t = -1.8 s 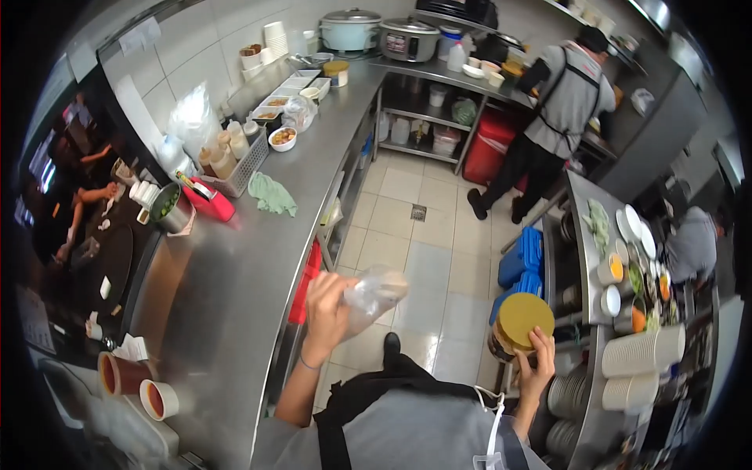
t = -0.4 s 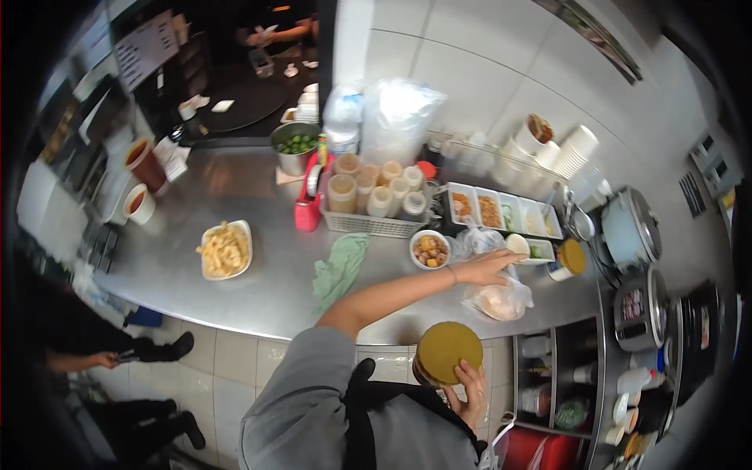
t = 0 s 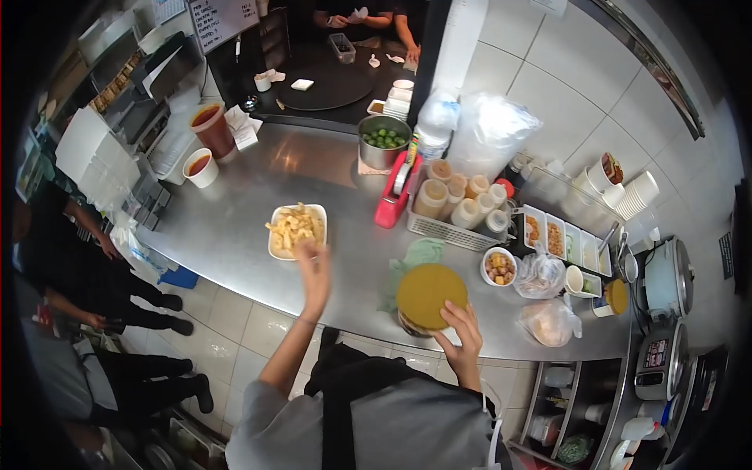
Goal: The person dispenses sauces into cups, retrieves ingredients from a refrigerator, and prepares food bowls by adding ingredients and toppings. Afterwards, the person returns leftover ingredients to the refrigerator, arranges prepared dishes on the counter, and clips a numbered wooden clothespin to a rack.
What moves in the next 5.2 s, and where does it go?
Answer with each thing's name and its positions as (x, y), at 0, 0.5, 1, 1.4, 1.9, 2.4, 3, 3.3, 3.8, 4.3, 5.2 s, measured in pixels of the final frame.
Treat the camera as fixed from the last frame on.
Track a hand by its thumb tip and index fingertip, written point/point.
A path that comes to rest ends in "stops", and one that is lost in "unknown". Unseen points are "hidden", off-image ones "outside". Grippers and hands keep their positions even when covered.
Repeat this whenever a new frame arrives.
clear plastic jar of pickled vegetables: (425, 310) (359, 246) stops
round yellow jar lid: (431, 296) (359, 233) stops
white square bowl of fried food: (297, 231) (301, 227) (308, 170) stops
small white square sauce dish: hidden hidden hidden (395, 107) (401, 95) (386, 101) (380, 140) (383, 153) (380, 157) (367, 136) (338, 98)
squeeze bottle of brown sauce: (438, 173) (438, 173) (438, 173) (438, 173) (473, 177) (464, 144) (404, 141) (410, 153) (413, 154) (401, 133) (489, 171)
left hand: (326, 247)/(317, 239) (270, 231)/(275, 225) (283, 142)/(285, 130) (383, 97)/(391, 89) (397, 97)/(398, 98) (385, 90)/(389, 94) (375, 150)/(379, 111) (379, 165)/(379, 123) (376, 167)/(373, 125) (360, 140)/(356, 106) (340, 99)/(327, 85)
right hand: (432, 330)/(445, 311) (351, 260)/(358, 244) (414, 246)/(422, 243) (474, 198)/(480, 175) (452, 210)/(463, 183) (465, 166)/(484, 146) (405, 165)/(422, 136) (419, 158)/(420, 146) (417, 155)/(420, 151) (395, 140)/(414, 122) (496, 203)/(532, 205)

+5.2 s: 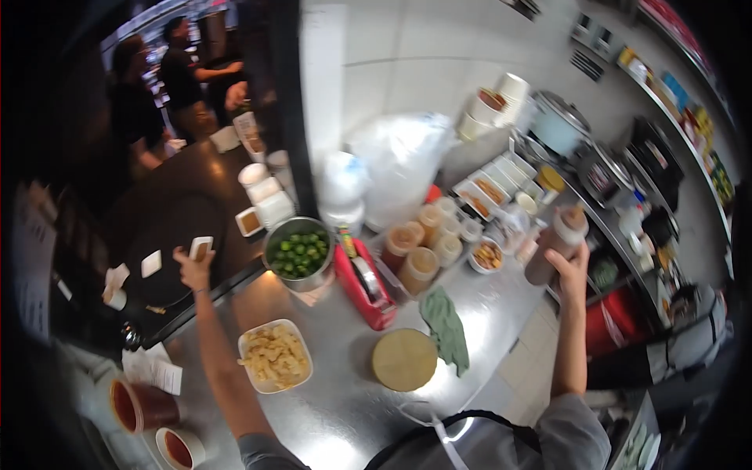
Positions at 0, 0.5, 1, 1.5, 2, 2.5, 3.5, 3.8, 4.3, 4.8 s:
white square bowl of fried food: (276, 356) (273, 357) (218, 314) (172, 218) (183, 169) stops
squeeze bottle of brown sauce: (556, 244) (538, 255) (539, 261) (549, 249) (536, 250) (539, 254) (550, 260) (516, 210) (443, 215) (418, 237)
left hand: (206, 249)/(180, 245) (244, 380)/(250, 372) (207, 343)/(203, 333) (165, 233)/(163, 235) (129, 293)/(121, 294) (144, 309)/(144, 312) (173, 240)/(169, 232) (190, 262)/(174, 242) (262, 419)/(244, 403) (399, 418)/(389, 379)
right hand: (544, 251)/(554, 223) (534, 258)/(543, 218) (536, 261)/(546, 218) (547, 248)/(557, 220) (537, 247)/(545, 213) (539, 250)/(549, 215) (548, 257)/(558, 228) (506, 217)/(517, 183) (447, 227)/(448, 188) (439, 259)/(425, 229)

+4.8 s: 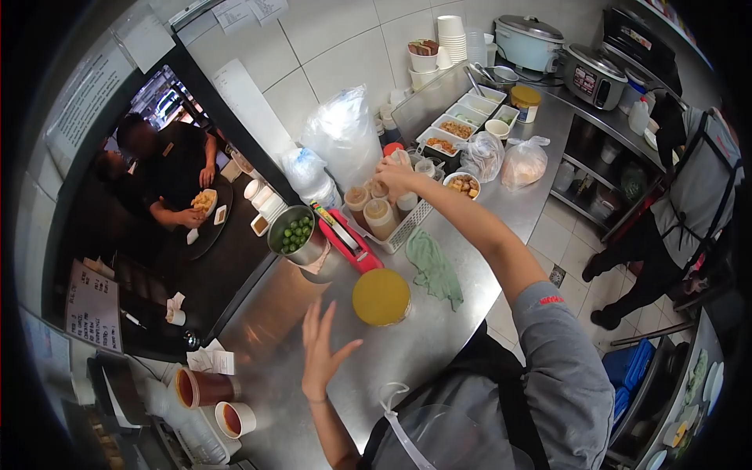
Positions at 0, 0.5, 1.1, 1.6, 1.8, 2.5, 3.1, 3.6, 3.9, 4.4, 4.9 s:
round yellow jar lid: (381, 296) (388, 298) (385, 305) (348, 300) (333, 319) (347, 314) stops
green cleaning cloth: (434, 267) (434, 267) (434, 267) (434, 267) (434, 267) (419, 248) (429, 260) (431, 268) stops
small white square sauce dish: (271, 206) (271, 206) (271, 206) (271, 206) (271, 206) (271, 206) (290, 248) (321, 307) (362, 375) (340, 367) (319, 349)
metal tongs: (474, 82) (474, 82) (474, 82) (474, 82) (474, 82) (474, 82) (474, 82) (472, 75) (465, 83) (490, 73) (420, 227)
left hand: (359, 341)/(335, 303) (390, 330)/(401, 279) (385, 335)/(367, 281) (357, 318)/(347, 272) (316, 308)/(337, 305) (266, 218)/(266, 216) (260, 214)/(259, 214) (314, 317)/(310, 310) (368, 383)/(354, 387) (340, 375)/(335, 368) (317, 358)/(314, 355)
right hand: (396, 202)/(377, 182) (406, 322)/(396, 271) (391, 333)/(394, 282) (402, 341)/(402, 284) (418, 325)/(409, 280) (420, 271)/(423, 249) (438, 254)/(432, 235) (468, 85)/(475, 72) (465, 86)/(468, 83) (504, 70)/(504, 75) (429, 210)/(418, 195)

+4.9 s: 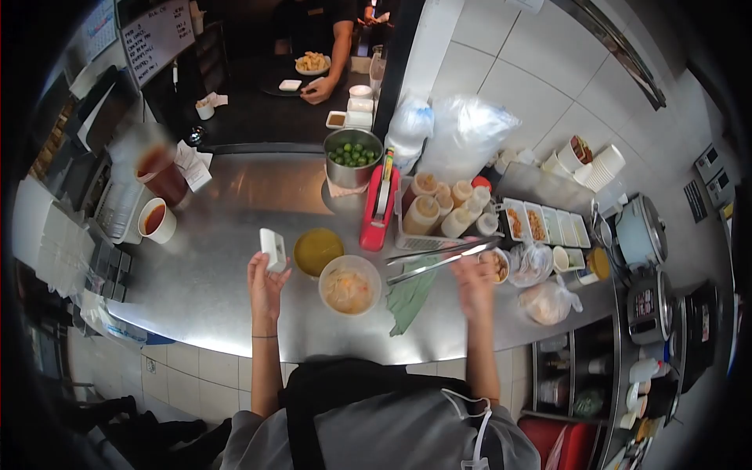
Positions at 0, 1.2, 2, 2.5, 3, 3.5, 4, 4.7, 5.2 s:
small white square sauce dish: (273, 249) (290, 269) (325, 282) (310, 279) (295, 272) (296, 270) (321, 277) (316, 277) (305, 274)
metal tongs: (444, 258) (394, 271) (382, 261) (363, 270) (355, 273) (382, 260) (374, 261) (367, 272) (379, 257)
left hand: (264, 253)/(264, 249) (297, 287)/(267, 238) (327, 301)/(303, 246) (314, 298)/(287, 248) (297, 292)/(265, 245) (298, 290)/(265, 245) (321, 296)/(296, 247) (319, 295)/(292, 250) (310, 294)/(283, 249)
right hand: (465, 256)/(470, 237) (402, 273)/(411, 262) (384, 262)/(393, 245) (369, 272)/(374, 259) (354, 277)/(354, 264) (388, 260)/(392, 255) (387, 253)/(394, 241) (369, 272)/(376, 259) (373, 262)/(380, 250)

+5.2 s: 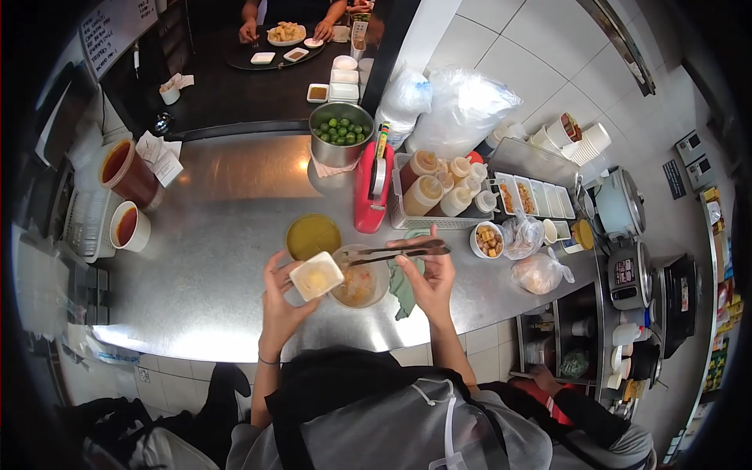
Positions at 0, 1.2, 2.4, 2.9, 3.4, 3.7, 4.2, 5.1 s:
small white square sauce dish: (316, 276) (325, 280) (332, 281) (338, 285) (317, 278) (322, 278) (461, 275) (498, 264)
metal tongs: (399, 251) (420, 252) (395, 277) (394, 277) (399, 281) (413, 273) (553, 232) (564, 195)
small white plastic spoon: hidden hidden hidden hidden hidden hidden (580, 211) (540, 197)
left hand: (321, 295)/(285, 250) (328, 298)/(292, 252) (334, 301)/(299, 254) (340, 305)/(307, 256) (322, 301)/(280, 254) (327, 301)/(277, 257) (458, 298)/(435, 248) (499, 283)/(484, 242)
right hand: (395, 258)/(403, 246) (433, 251)/(447, 234) (394, 285)/(409, 270) (397, 282)/(412, 266) (409, 288)/(418, 273) (434, 280)/(443, 266) (566, 238)/(568, 236) (547, 196)/(545, 197)

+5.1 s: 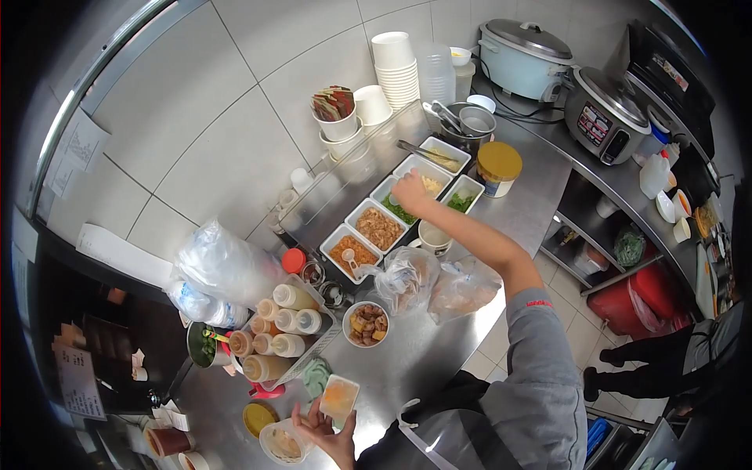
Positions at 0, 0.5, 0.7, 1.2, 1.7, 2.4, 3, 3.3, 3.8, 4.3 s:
small white square sauce dish: (338, 397) (362, 314) (362, 278) (366, 242) (368, 238) (353, 252) (275, 365) (200, 422) (181, 366) (187, 339)
small white plastic spoon: (395, 200) (394, 201) (397, 202) (395, 203) (363, 211) (387, 189) hidden hidden hidden hidden
left hand: (354, 413)/(295, 403) (370, 335)/(316, 305) (370, 297)/(320, 267) (374, 255)/(332, 231) (377, 251)/(334, 229) (364, 264)/(317, 245) (294, 381)/(236, 359) (215, 429)/(177, 424) (187, 365)/(170, 368) (191, 340)/(176, 340)
right hand: (401, 190)/(403, 191) (399, 199)/(401, 201) (404, 204)/(406, 205) (408, 197)/(408, 198) (384, 215)/(381, 211) (400, 191)/(397, 190) (404, 209)/(405, 206) (352, 334)/(355, 327) (352, 393)/(361, 396) (353, 392)/(363, 394)

